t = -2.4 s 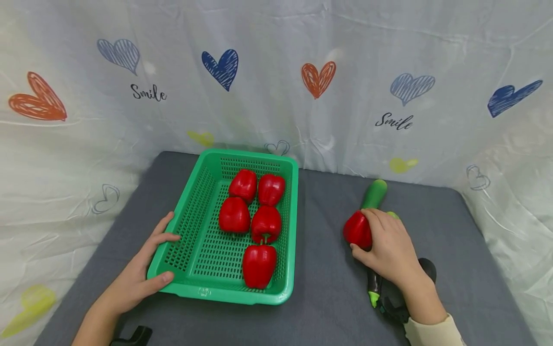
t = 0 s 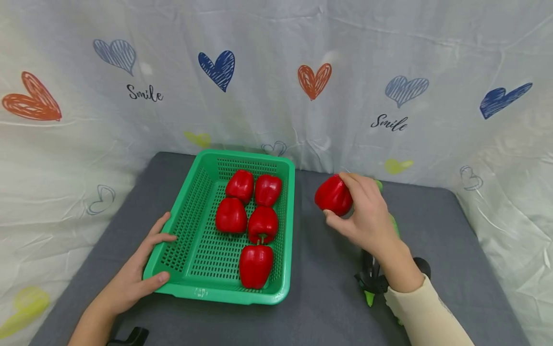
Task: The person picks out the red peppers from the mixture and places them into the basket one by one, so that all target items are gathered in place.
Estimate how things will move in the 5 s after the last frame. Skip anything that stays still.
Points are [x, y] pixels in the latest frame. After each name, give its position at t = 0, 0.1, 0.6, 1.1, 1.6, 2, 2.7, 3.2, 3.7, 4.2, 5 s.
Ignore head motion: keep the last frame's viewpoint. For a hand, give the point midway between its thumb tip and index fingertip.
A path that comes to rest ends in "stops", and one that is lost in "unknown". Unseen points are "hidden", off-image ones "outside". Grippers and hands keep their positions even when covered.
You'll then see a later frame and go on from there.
red bell pepper: [334, 196] [333, 193] [318, 192] [298, 193] [276, 199] [261, 205] [243, 214] [228, 216] [220, 229] [215, 245] [218, 255]
right hand: [333, 193] [331, 192] [315, 188] [294, 188] [268, 195] [253, 201] [235, 212] [220, 215] [215, 228] [208, 245] [207, 255]

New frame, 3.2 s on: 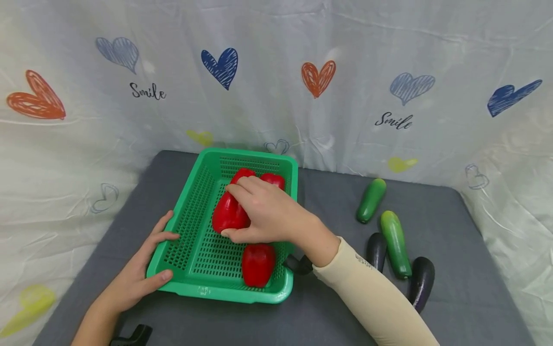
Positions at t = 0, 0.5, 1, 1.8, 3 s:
red bell pepper: [231, 215] [223, 227] [218, 244] [221, 253] [224, 256]
right hand: [223, 214] [218, 226] [212, 244] [210, 254] [214, 246]

